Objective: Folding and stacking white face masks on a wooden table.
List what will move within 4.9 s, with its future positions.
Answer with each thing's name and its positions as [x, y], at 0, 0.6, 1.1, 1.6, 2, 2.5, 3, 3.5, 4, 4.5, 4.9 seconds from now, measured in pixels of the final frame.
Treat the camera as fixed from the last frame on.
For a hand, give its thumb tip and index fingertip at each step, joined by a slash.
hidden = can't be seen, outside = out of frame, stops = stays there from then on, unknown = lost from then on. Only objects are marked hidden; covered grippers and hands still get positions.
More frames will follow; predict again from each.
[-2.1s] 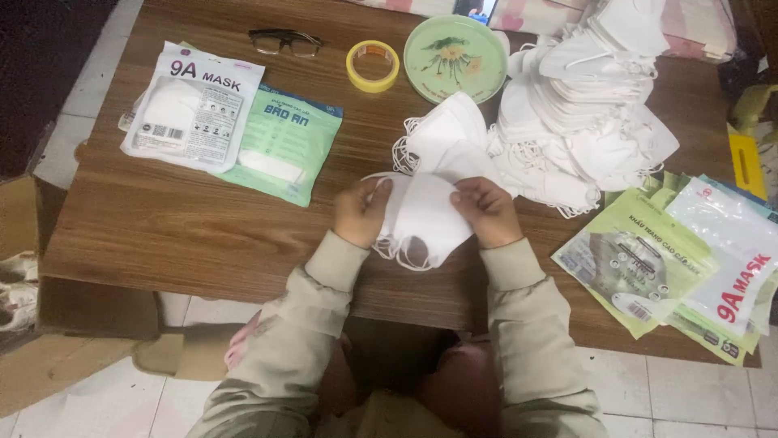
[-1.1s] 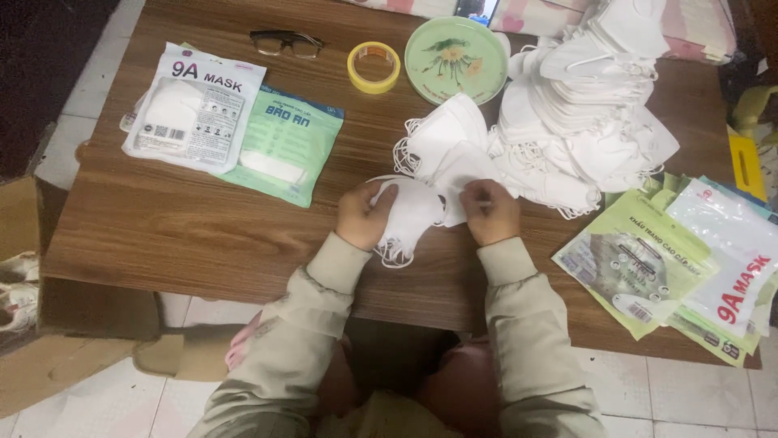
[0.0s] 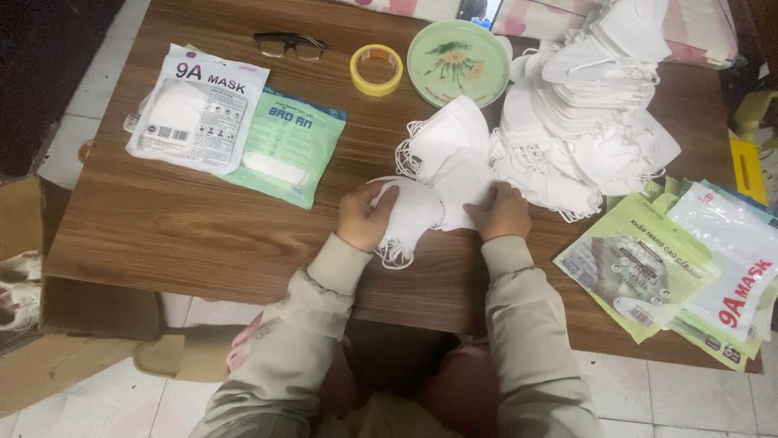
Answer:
stack of white face masks: [408, 215] [406, 215] [405, 215] [399, 213] [416, 224] [412, 225] [425, 225] [393, 185] [390, 190] [397, 203] [416, 213]
white face mask: [463, 186] [463, 186] [464, 189] [449, 214] [425, 224] hidden hidden hidden hidden hidden hidden
white face mask: hidden hidden hidden hidden [465, 174] [465, 174] [465, 174] [465, 174] [459, 187] [435, 204] [424, 214]
left hand: [399, 187]/[400, 186] [396, 186]/[399, 184] [395, 185]/[398, 183] [391, 184]/[394, 180] [397, 186]/[405, 189] [407, 194]/[410, 191] [412, 214]/[425, 195] [374, 184]/[382, 160] [378, 186]/[392, 174] [393, 182]/[391, 176] [393, 181]/[401, 184]
right hand: [471, 208]/[494, 190] [481, 201]/[494, 188] [494, 182]/[499, 179] [478, 186]/[479, 183] [447, 198]/[448, 196] [432, 202]/[451, 181] [431, 210]/[443, 193] [474, 212]/[500, 186] [490, 190]/[499, 186] [463, 189]/[466, 182] [450, 195]/[451, 191]

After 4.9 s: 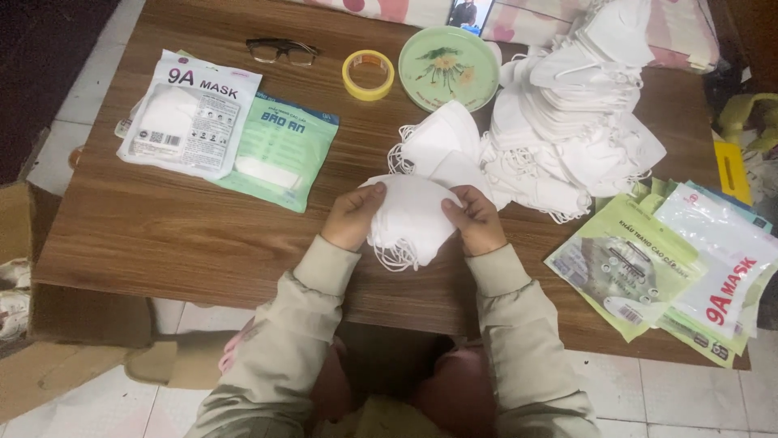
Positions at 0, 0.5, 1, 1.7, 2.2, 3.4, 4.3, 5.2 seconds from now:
stack of white face masks: [408, 217] [405, 217] [384, 204] [408, 221] [391, 204] [391, 206] [391, 205] [385, 208]
white face mask: [457, 172] [457, 172] [447, 186] [413, 222] hidden hidden hidden hidden
white face mask: hidden hidden hidden [455, 180] [455, 180] [454, 180] [453, 184] [434, 204]
left hand: [385, 185]/[394, 188] [382, 187]/[393, 193] [365, 181]/[370, 186] [400, 195]/[399, 198] [378, 189]/[378, 185] stops
right hand: [442, 198]/[443, 194] [425, 210]/[434, 192] [467, 193]/[473, 185] [427, 216]/[431, 204] [464, 202]/[474, 189] [482, 195]/[492, 187] [472, 206]/[488, 187] [465, 190]/[464, 186]

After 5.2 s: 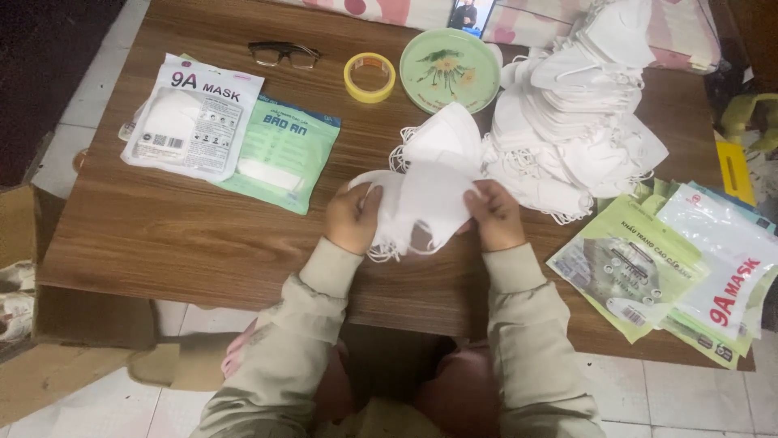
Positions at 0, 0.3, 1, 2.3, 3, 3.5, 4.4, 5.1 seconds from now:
stack of white face masks: [387, 209] [406, 221] [397, 218] [411, 213] [413, 231] [402, 219] [389, 242] [389, 239]
white face mask: [435, 204] [412, 221] hidden hidden hidden hidden hidden hidden
left hand: [380, 190]/[378, 188] [398, 190]/[397, 191] [383, 194]/[372, 173] [358, 167]/[364, 185] [413, 217]/[414, 194] [382, 177]/[362, 165] [371, 167]/[390, 198] unknown
right hand: [466, 191]/[465, 187] [439, 206]/[437, 203] [405, 232]/[406, 206] [428, 216]/[428, 193] [422, 234]/[447, 179] [393, 223]/[412, 203] [410, 235]/[407, 216] [415, 225]/[408, 209]

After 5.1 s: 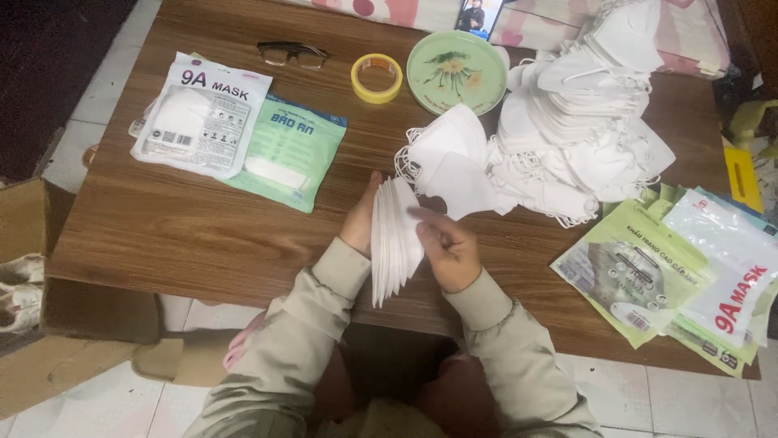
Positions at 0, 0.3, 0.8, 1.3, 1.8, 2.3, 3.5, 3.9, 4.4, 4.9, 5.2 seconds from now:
right hand: [420, 225]/[414, 209] [406, 240]/[406, 220] [417, 230]/[416, 213] [406, 244]/[409, 223] [414, 237]/[411, 219] [402, 245]/[409, 218] [409, 242]/[408, 221] [407, 241]/[406, 215] [404, 244]/[400, 232] [410, 244]/[409, 225] [417, 230]/[407, 211]

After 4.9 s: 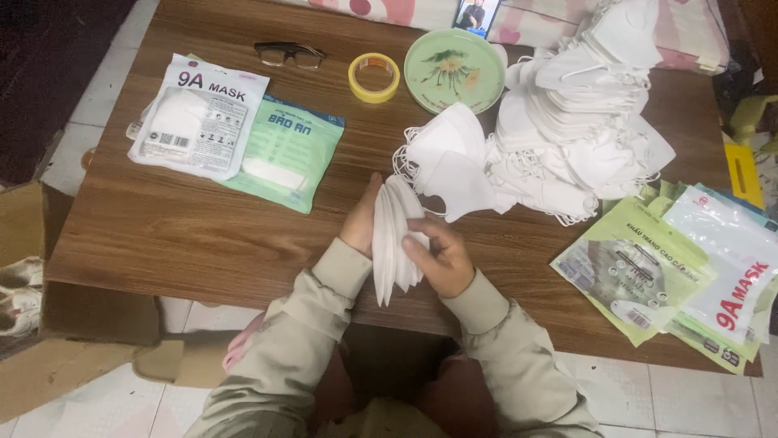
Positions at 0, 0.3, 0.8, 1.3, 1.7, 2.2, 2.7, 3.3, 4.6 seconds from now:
stack of white face masks: [395, 237] [395, 237] [397, 237] [398, 236] [397, 236] [398, 236] [401, 235] [433, 206] [421, 226]
left hand: [378, 178]/[390, 188] [376, 180]/[388, 190] [379, 177]/[391, 186] [387, 170]/[394, 193] [383, 170]/[393, 192] [386, 172]/[396, 192] [379, 167]/[388, 191] [403, 178]/[373, 172] [413, 235]/[405, 211]
right hand: [408, 242]/[406, 223] [414, 228]/[404, 209] [396, 243]/[402, 212] [416, 230]/[403, 218] [405, 239]/[404, 223] [414, 228]/[405, 214] [409, 237]/[414, 204] [447, 204]/[466, 181] [424, 230]/[432, 205]

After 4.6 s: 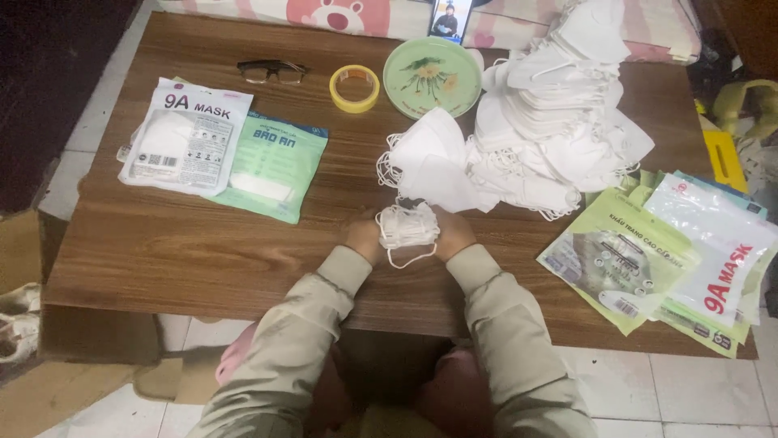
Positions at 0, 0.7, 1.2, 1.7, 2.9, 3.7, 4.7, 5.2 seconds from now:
stack of white face masks: [407, 230] [417, 228] [279, 156] [258, 155] [375, 199] [455, 202] [463, 202] [462, 201]
light green mask packaging bag: [617, 259] [617, 259] [620, 257] [616, 253] [372, 260] [384, 233] [361, 251] [354, 248]
left hand: [400, 239]/[391, 216] [412, 240]/[403, 230] [303, 166]/[305, 167] [280, 166]/[288, 160] [378, 204]/[354, 191] [409, 240]/[397, 211] [411, 294]/[400, 266] [398, 284]/[396, 285]
right hand: [409, 233]/[417, 209] [413, 238]/[438, 210] [569, 291]/[573, 260] [609, 301]/[610, 274] [431, 217]/[420, 197] [460, 199]/[472, 187] [468, 193]/[483, 181] [469, 195]/[485, 182]

